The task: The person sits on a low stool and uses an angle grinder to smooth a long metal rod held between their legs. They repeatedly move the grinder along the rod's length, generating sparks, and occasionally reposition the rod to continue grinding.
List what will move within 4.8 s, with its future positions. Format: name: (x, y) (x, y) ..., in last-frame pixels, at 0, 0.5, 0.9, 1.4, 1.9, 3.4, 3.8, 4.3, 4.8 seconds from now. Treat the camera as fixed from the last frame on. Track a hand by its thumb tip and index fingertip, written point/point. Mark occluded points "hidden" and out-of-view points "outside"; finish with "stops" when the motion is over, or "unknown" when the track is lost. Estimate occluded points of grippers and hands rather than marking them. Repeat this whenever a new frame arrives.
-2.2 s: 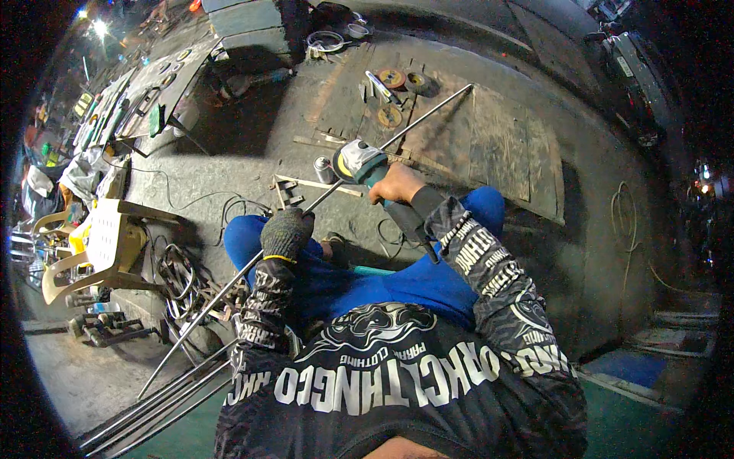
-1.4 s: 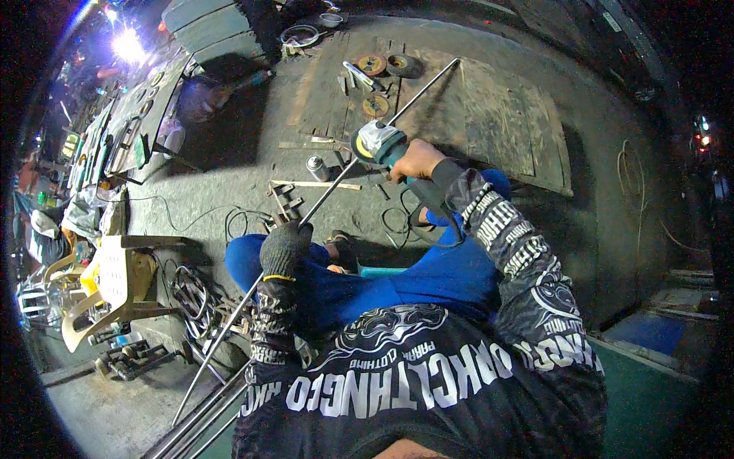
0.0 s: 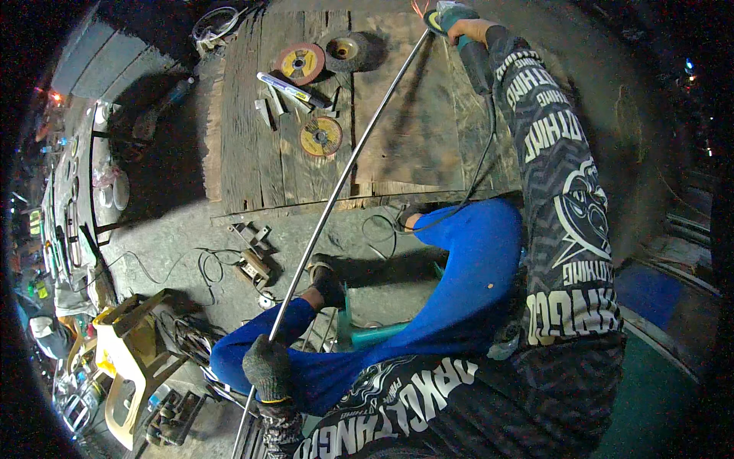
teal angle grinder: (460, 20) (445, 20) (424, 55) (365, 130) (316, 197) (367, 138) (399, 81) (437, 40) (449, 11)
long metal rod: (315, 238) (303, 249) (294, 263) (284, 259) (275, 257) (282, 263) (288, 263) (300, 253) (306, 243)
left hand: (275, 337)/(270, 346) (276, 336)/(271, 347) (283, 311)/(275, 311) (279, 283)/(271, 285) (276, 280)/(269, 280) (282, 292)/(274, 294) (284, 300)/(275, 302) (279, 323)/(273, 333) (274, 333)/(268, 345)
right hand: (455, 44)/(448, 47) (439, 44)/(439, 47) (413, 81)/(410, 81) (361, 176)/(361, 157) (322, 235)/(342, 208) (370, 178)/(380, 157) (398, 119)/(400, 109) (431, 66)/(430, 66) (446, 40)/(439, 40)

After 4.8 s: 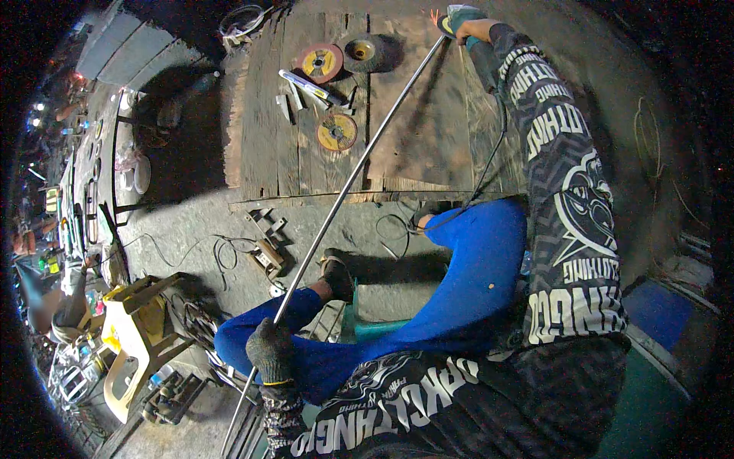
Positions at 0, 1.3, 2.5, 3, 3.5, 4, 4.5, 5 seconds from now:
teal angle grinder: (466, 20) (368, 143) (420, 97) (466, 32) (475, 22) (457, 33) (425, 79) (369, 141)
long metal rod: (319, 235) (301, 241) (309, 242) (324, 235) (326, 233) (318, 231) (306, 252) (299, 243)
left hand: (280, 318)/(273, 330) (292, 274)/(285, 278) (292, 291)/(285, 293) (287, 312)/(281, 323) (283, 319)/(277, 331) (286, 308)/(280, 315) (296, 289)/(288, 293) (291, 270)/(285, 274)
right hand: (463, 48)/(456, 47) (369, 182)/(386, 159) (416, 132)/(427, 118) (464, 60)/(456, 61) (469, 48)/(462, 48) (454, 59)/(446, 58) (419, 109)/(416, 105) (367, 181)/(381, 159)

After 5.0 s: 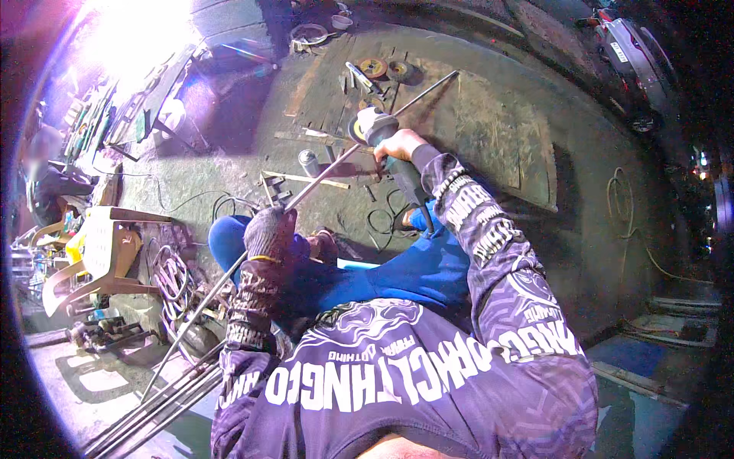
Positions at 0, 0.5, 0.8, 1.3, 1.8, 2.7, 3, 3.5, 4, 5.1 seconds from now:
teal angle grinder: (384, 132) (352, 158) (348, 165) (369, 150) (419, 122) (474, 93) (481, 80) (462, 88) (404, 128) (361, 159)
long metal rod: (305, 193) (301, 194) (302, 191) (306, 185) (318, 187) (343, 193) (343, 196) (323, 200) (304, 199) (299, 198)
left hand: (291, 212)/(281, 221) (290, 215)/(290, 212) (293, 206)/(287, 214) (293, 210)/(284, 211) (292, 221)/(282, 229) (277, 260)/(269, 264) (270, 266)/(264, 270) (278, 249)/(268, 258) (292, 221)/(283, 226) (289, 220)/(280, 224)
right hand: (375, 160)/(388, 152) (345, 184)/(368, 169) (346, 193)/(360, 178) (362, 180)/(381, 166) (409, 143)/(423, 141) (464, 108)/(461, 109) (471, 90)/(469, 96) (457, 104)/(452, 106) (396, 151)/(411, 147) (362, 186)/(380, 172)

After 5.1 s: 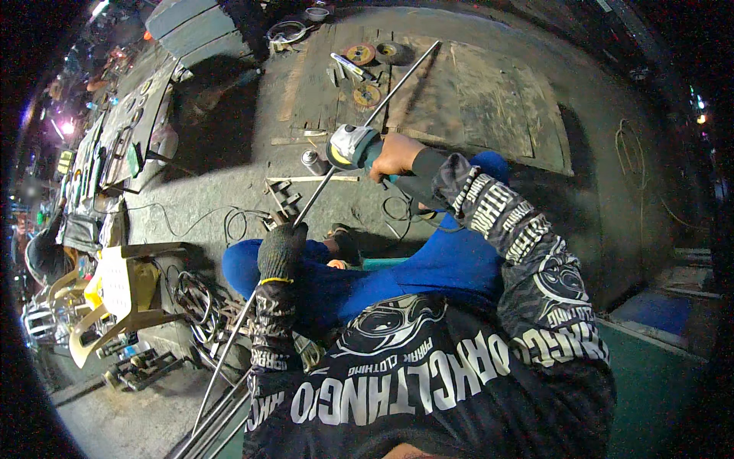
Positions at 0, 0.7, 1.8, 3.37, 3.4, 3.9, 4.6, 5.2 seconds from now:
teal angle grinder: (367, 153) (420, 98) (461, 39) (375, 134) (372, 135) (350, 159) (372, 139) (413, 95)
long metal rod: (311, 203) (320, 201) (336, 201) (312, 205) (311, 205) (310, 198) (316, 196) (327, 190)
left hand: (304, 228)/(296, 233) (299, 244)/(292, 254) (283, 280)/(275, 292) (306, 233)/(299, 236) (305, 231)/(299, 235) (307, 222)/(300, 225) (305, 234)/(298, 234) (304, 242)/(299, 243)
right hand: (373, 180)/(388, 162) (419, 122)/(435, 115) (453, 57)/(448, 60) (373, 163)/(390, 149) (373, 167)/(389, 152) (356, 189)/(371, 171) (374, 167)/(394, 153) (407, 117)/(426, 113)

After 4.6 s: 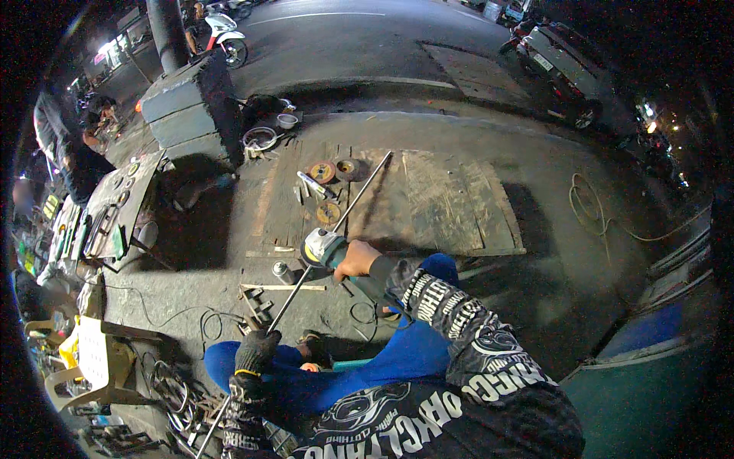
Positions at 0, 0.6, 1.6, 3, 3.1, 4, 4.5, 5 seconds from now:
teal angle grinder: (335, 252) (371, 207) (404, 175) (412, 158) (408, 163) (351, 217) (312, 260) (332, 243)
long metal rod: (286, 305) (295, 300) (314, 296) (316, 303) (313, 301) (283, 307) (273, 305) (280, 300)
left hand: (277, 340)/(270, 340) (276, 348)/(271, 349) (274, 370)/(267, 372) (274, 380)/(267, 381) (272, 379)/(266, 381) (277, 338)/(267, 336) (278, 333)/(269, 334) (273, 336)/(263, 337)
right hand: (337, 279)/(355, 265) (366, 229)/(384, 223) (399, 190)/(404, 186) (404, 175)/(406, 175) (403, 176)/(404, 176) (346, 240)/(356, 233) (316, 286)/(332, 272) (336, 271)/(351, 258)

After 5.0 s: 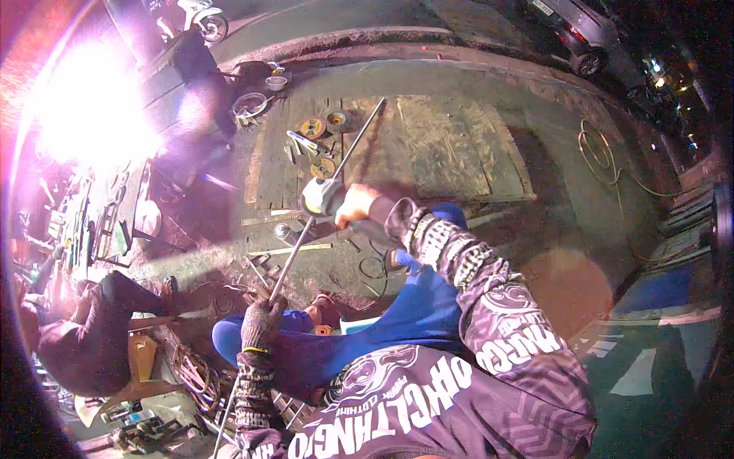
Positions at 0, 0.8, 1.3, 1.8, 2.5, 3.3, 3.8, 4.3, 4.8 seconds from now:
teal angle grinder: (334, 201) (403, 114) (409, 93) (404, 105) (369, 154) (327, 213) (308, 243) (308, 243) (338, 200)
long metal rod: (287, 266) (309, 273) (314, 271) (308, 270) (293, 276) (286, 279) (281, 281) (279, 280) (284, 276)
left hand: (283, 304)/(274, 306) (279, 335)/(274, 349) (277, 345)/(272, 358) (278, 327)/(277, 341) (289, 312)/(282, 321) (288, 308)/(279, 309) (282, 305)/(280, 303) (281, 311)/(277, 305) (283, 316)/(279, 314)
right hand: (341, 229)/(356, 213) (402, 137)/(400, 136) (403, 112)/(400, 114) (401, 123)/(399, 125) (367, 181)/(375, 172) (335, 243)/(347, 226) (320, 270)/(336, 251) (321, 271)/(336, 251) (345, 231)/(356, 214)

